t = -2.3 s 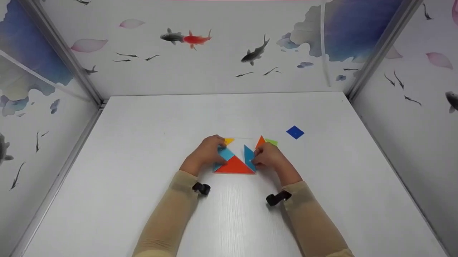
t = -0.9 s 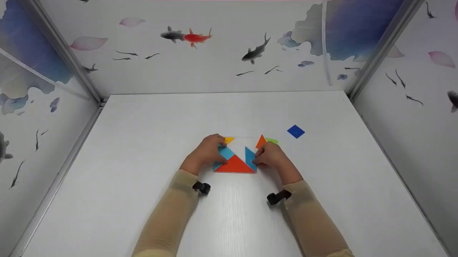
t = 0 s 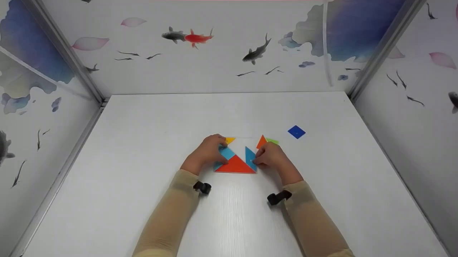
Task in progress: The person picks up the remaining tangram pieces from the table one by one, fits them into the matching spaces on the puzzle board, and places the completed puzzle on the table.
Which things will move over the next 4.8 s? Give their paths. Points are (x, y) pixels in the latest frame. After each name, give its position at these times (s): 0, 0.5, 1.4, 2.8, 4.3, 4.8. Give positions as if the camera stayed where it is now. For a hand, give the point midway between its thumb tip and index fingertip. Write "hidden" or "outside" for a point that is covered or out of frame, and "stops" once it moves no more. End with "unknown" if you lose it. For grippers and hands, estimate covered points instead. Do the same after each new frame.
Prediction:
right hand: (258, 161) (259, 160) (270, 151) (304, 138) (305, 135) (305, 133)

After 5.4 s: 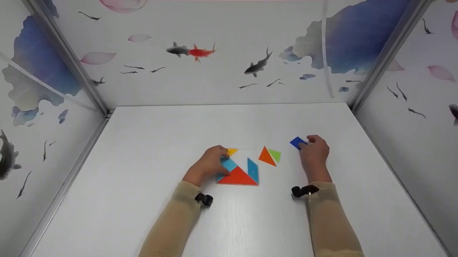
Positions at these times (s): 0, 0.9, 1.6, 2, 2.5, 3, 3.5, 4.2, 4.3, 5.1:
dark blue square tangram piece: (298, 143) (297, 145) (299, 149) (301, 150) (302, 151) (302, 151) (303, 152) (302, 152) (301, 152) (296, 149)
right hand: (306, 141) (300, 147) (306, 151) (306, 153) (306, 151) (307, 151) (309, 151) (308, 150) (307, 150) (301, 147)

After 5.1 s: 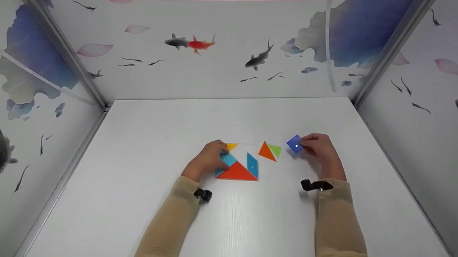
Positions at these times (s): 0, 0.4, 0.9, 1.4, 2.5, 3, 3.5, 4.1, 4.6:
dark blue square tangram piece: (296, 144) (294, 142) (289, 142) (281, 140) (268, 144) (266, 144) (264, 143) (258, 145) (256, 146)
right hand: (302, 142) (299, 140) (294, 140) (287, 138) (275, 141) (273, 141) (273, 140) (266, 142) (265, 143)

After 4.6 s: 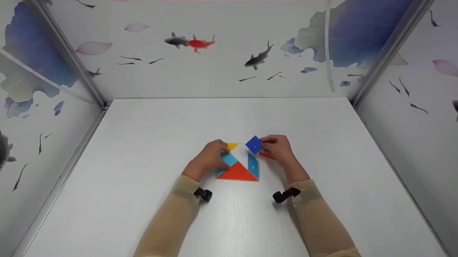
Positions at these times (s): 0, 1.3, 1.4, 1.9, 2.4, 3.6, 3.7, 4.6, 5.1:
dark blue square tangram piece: (255, 145) (253, 144) (251, 144) (248, 144) (242, 145) (238, 151) stops
right hand: (264, 143) (263, 142) (262, 142) (259, 142) (253, 142) (248, 146) stops

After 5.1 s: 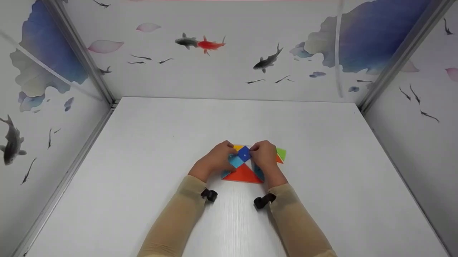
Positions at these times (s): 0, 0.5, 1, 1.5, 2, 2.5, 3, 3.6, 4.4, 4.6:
right hand: (254, 151) (254, 151) (254, 150) (265, 147) (278, 144) (287, 147) (287, 150) (287, 151) stops

